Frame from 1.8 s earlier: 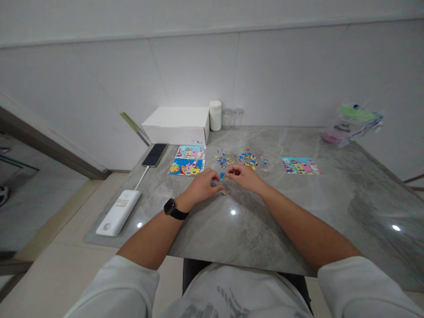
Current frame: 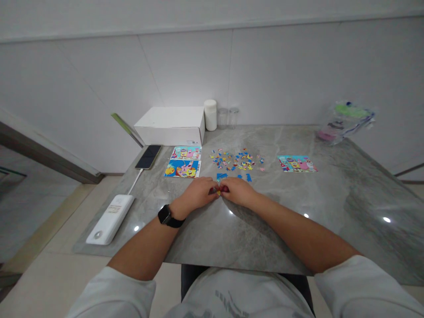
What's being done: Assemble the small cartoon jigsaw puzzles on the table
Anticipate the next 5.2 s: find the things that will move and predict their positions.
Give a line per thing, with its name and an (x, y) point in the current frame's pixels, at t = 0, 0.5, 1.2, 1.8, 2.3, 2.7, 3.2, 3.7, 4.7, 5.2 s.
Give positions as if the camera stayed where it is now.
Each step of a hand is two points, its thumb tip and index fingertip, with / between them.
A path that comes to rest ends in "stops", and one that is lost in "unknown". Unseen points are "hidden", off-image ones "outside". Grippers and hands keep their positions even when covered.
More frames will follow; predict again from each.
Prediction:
pink-red puzzle piece: hidden hidden hidden hidden (237, 162) (237, 161) (237, 195) (238, 197) stops
left hand: (217, 195)/(217, 192) (215, 196)/(215, 195) (213, 180)/(213, 182) (213, 180)/(213, 180) (213, 180)/(214, 180) (212, 180)/(214, 179) (213, 179)/(214, 180) (214, 182)/(215, 182) stops
right hand: (222, 194)/(221, 192) (225, 188)/(223, 186) (256, 158)/(254, 157) (238, 164)/(234, 163) (237, 165)/(237, 163) (239, 162)/(238, 162) (240, 196)/(238, 198) (242, 198)/(240, 195) (277, 164)/(276, 163) (270, 164)/(267, 162)

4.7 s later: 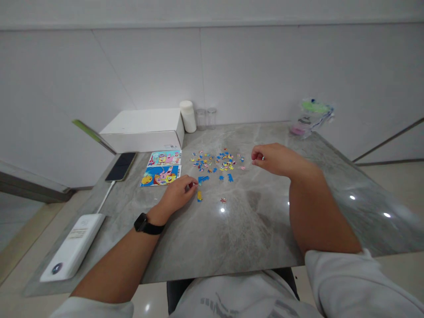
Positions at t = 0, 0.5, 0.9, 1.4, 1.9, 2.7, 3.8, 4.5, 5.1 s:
yellow puzzle piece with dark markings: hidden hidden (235, 172) (235, 171) (235, 172) (234, 187) stops
left hand: (195, 186)/(197, 185) (197, 187)/(200, 187) (198, 188)/(200, 187) (198, 188)/(199, 187) (198, 188)/(200, 188) (223, 215)/(228, 206) (214, 201)/(217, 197) (210, 197)/(213, 194) (211, 198)/(213, 195)
right hand: (254, 162)/(253, 162) (249, 162)/(247, 161) (234, 171)/(233, 170) (235, 172)/(236, 170) (238, 171)/(235, 167) (237, 187)/(235, 187) (225, 181)/(222, 180) (253, 158)/(247, 154) (248, 161)/(247, 159)

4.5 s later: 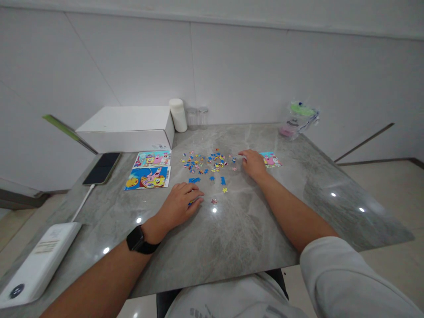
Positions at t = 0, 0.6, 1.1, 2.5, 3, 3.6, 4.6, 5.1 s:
blue patterned puzzle piece: (234, 161) (234, 161) (234, 161) (232, 160) (224, 154) (213, 174) stops
left hand: (201, 200)/(203, 197) (202, 200)/(204, 197) (202, 200)/(204, 197) (201, 200)/(203, 197) (205, 176)/(208, 174) (211, 189)/(214, 183) stops
right hand: (244, 159)/(238, 155) (240, 162)/(238, 160) (241, 162)/(241, 161) (235, 162)/(232, 161) (225, 156)/(221, 157) (217, 175)/(212, 174) (216, 179)/(214, 176) (215, 179)/(215, 178)

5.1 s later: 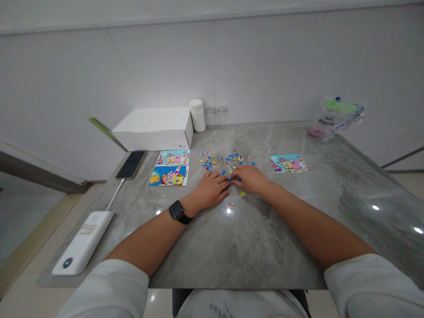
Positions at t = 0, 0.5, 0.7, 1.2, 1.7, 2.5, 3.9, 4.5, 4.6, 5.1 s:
yellow puzzle piece: hidden hidden hidden hidden hidden hidden (240, 167) (238, 162) (242, 162) (241, 197)
left hand: (230, 193)/(232, 185) (231, 194)/(232, 185) (232, 194)/(233, 185) (232, 193)/(233, 185) (231, 190)/(232, 184) (230, 187)/(231, 183) (228, 184)/(229, 179) (226, 183)/(229, 177) (227, 180)/(231, 175) (235, 206)/(237, 204)
right hand: (233, 181)/(232, 180) (252, 152)/(250, 153) (262, 146)/(259, 147) (260, 151)/(258, 152) (246, 165)/(245, 164) (245, 166)/(240, 163) (240, 168)/(240, 166) (238, 165)/(236, 165) (242, 164)/(240, 164) (243, 200)/(242, 201)

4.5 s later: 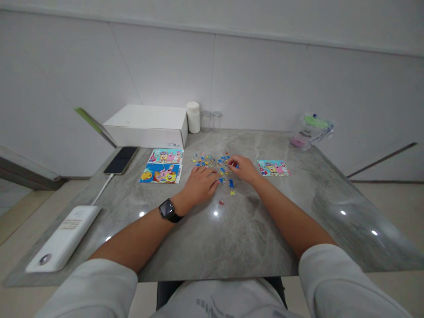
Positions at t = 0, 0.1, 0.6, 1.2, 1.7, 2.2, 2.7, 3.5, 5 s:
yellow puzzle piece with dark markings: (233, 193) (233, 193) (233, 193) (233, 193) (232, 199) stops
yellow puzzle piece: (229, 164) (233, 165) (231, 197) stops
left hand: (219, 182)/(221, 177) (220, 180)/(223, 175) (225, 203)/(228, 202) (227, 213)/(231, 208) (234, 219)/(235, 205) (235, 221)/(236, 208) (233, 219)/(236, 207) (231, 216)/(236, 207) (198, 172)/(201, 168)
right hand: (230, 167)/(228, 167) (234, 166)/(231, 166) (232, 199)/(232, 200) (238, 190)/(235, 190) (236, 194)/(233, 193) (236, 195)/(234, 193) (236, 196)/(236, 196) (235, 196)/(234, 196) (239, 188)/(237, 186)

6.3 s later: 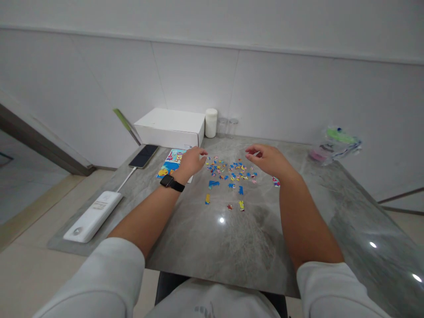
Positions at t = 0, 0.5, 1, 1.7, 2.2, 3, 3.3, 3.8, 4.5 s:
yellow and blue puzzle piece: hidden (207, 162) (207, 163) (233, 161) (235, 160) (236, 170) (236, 178) stops
left hand: (205, 157)/(207, 156) (205, 164)/(206, 164) (205, 165)/(204, 164) (235, 162)/(229, 164) (236, 164)/(231, 166) (233, 173)/(231, 177) (233, 184)/(230, 187) (233, 187)/(231, 188) (235, 180)/(232, 183)
right hand: (247, 156)/(245, 155) (246, 167)/(245, 165) (238, 175)/(237, 172) (234, 162)/(236, 164) (236, 160)/(238, 163) (237, 171)/(238, 173) (239, 186)/(240, 187) (242, 186)/(244, 188) (238, 182)/(241, 184)

